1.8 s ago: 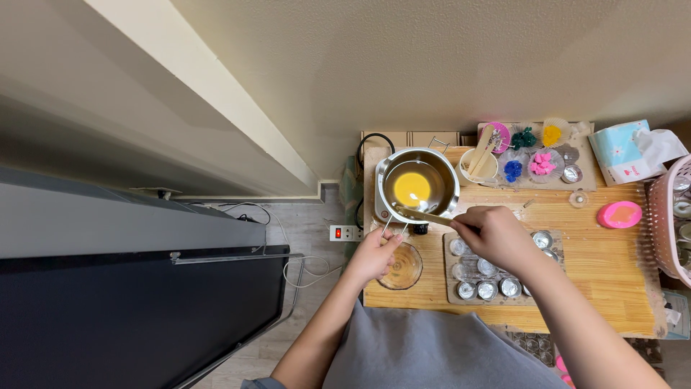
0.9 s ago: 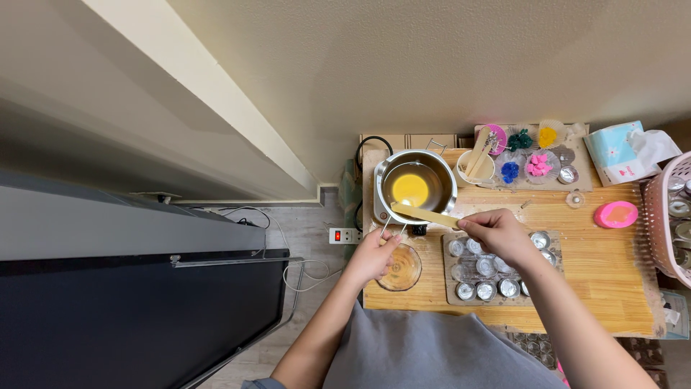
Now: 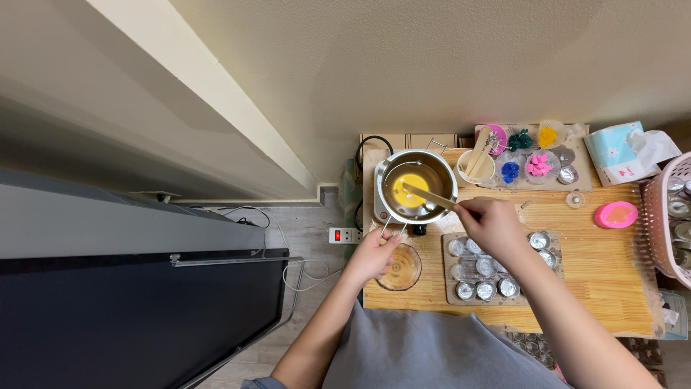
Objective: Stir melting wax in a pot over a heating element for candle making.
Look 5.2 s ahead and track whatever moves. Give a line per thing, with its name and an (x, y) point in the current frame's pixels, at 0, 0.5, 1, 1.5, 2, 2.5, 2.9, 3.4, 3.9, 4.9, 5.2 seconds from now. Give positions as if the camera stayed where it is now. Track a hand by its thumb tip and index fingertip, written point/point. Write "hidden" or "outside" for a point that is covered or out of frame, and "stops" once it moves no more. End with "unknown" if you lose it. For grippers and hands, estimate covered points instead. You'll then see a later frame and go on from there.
flat wooden stirring stick: (430, 197) (421, 202) (418, 211) (419, 212) (417, 210) (420, 211) (459, 188) (533, 154) (518, 159) (509, 157) (440, 190)
right hand: (455, 210)/(458, 207) (442, 213)/(443, 211) (444, 222)/(445, 221) (451, 226)/(449, 229) (453, 226)/(446, 231) (454, 228)/(447, 234) (498, 215)/(487, 218) (559, 179)/(549, 184) (536, 176)/(539, 179) (550, 175)/(551, 178) (465, 197)/(468, 190)

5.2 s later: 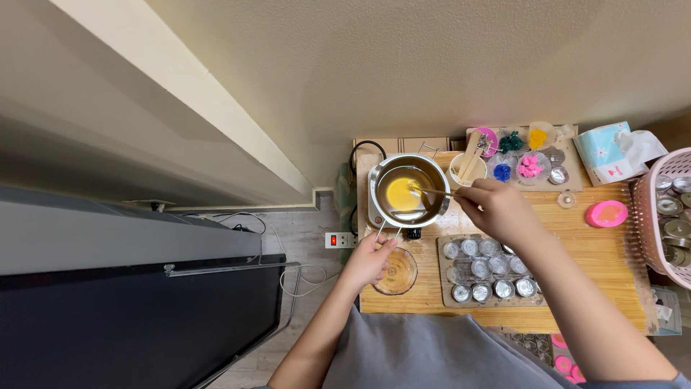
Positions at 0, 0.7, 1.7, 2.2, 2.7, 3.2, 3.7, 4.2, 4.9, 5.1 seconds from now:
flat wooden stirring stick: (434, 192) (422, 184) (423, 205) (433, 199) (433, 193) (428, 195) (408, 181) (416, 207) (408, 202) (411, 179)
right hand: (459, 198)/(461, 192) (432, 188)/(436, 183) (440, 211)/(439, 206) (458, 203)/(463, 206) (457, 197)/(460, 202) (451, 202)/(457, 205) (423, 188)/(423, 181) (433, 213)/(435, 207) (422, 203)/(428, 202) (425, 185)/(432, 184)

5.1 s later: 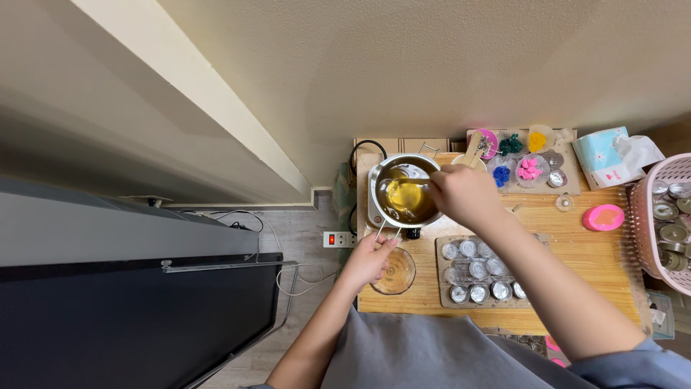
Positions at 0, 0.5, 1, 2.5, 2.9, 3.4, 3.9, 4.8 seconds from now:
flat wooden stirring stick: (413, 180) (409, 188) (411, 188) (408, 181) (433, 203) (427, 184) (407, 185) (428, 203)
right hand: (427, 186)/(435, 185) (423, 196)/(432, 195) (428, 197)/(436, 198) (414, 187)/(423, 185) (448, 199)/(453, 199) (434, 186)/(440, 188) (424, 194)/(425, 187) (448, 200)/(454, 206)

